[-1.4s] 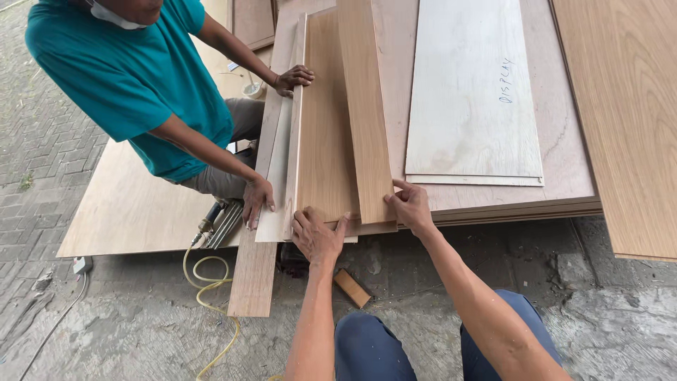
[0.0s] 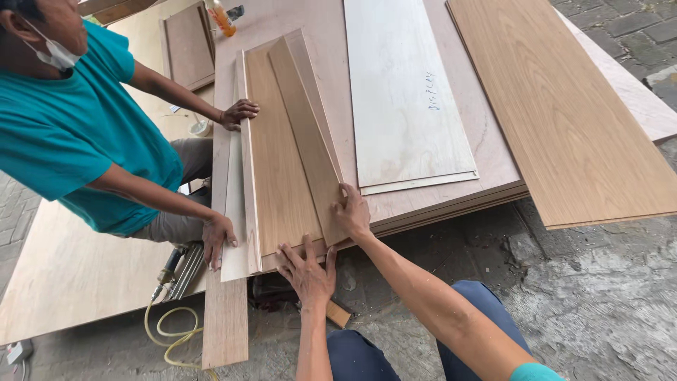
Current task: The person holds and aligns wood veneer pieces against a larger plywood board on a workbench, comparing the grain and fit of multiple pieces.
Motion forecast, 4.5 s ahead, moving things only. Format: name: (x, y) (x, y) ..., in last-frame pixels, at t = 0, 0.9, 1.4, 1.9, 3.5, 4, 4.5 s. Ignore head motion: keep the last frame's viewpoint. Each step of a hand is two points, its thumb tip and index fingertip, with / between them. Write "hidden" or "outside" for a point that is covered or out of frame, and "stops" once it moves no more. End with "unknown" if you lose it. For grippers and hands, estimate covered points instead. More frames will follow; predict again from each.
narrow wood veneer strip: (308, 135) (316, 130) (307, 130) (309, 126) (347, 114) (553, 105) hidden
wide wood veneer piece: (277, 143) (279, 141) (269, 142) (269, 142) (301, 130) (497, 99) hidden
left hand: (337, 253)/(308, 243) (336, 249)/(309, 241) (366, 331)/(340, 313) (340, 318)/(320, 307) (342, 279)/(318, 264) (344, 281)/(315, 265) (298, 269)/(274, 262)
right hand: (338, 210)/(343, 191) (335, 218)/(343, 188) (332, 221)/(333, 196) (294, 236)/(328, 183) (380, 186)/(377, 179) (573, 148)/(579, 153) unknown

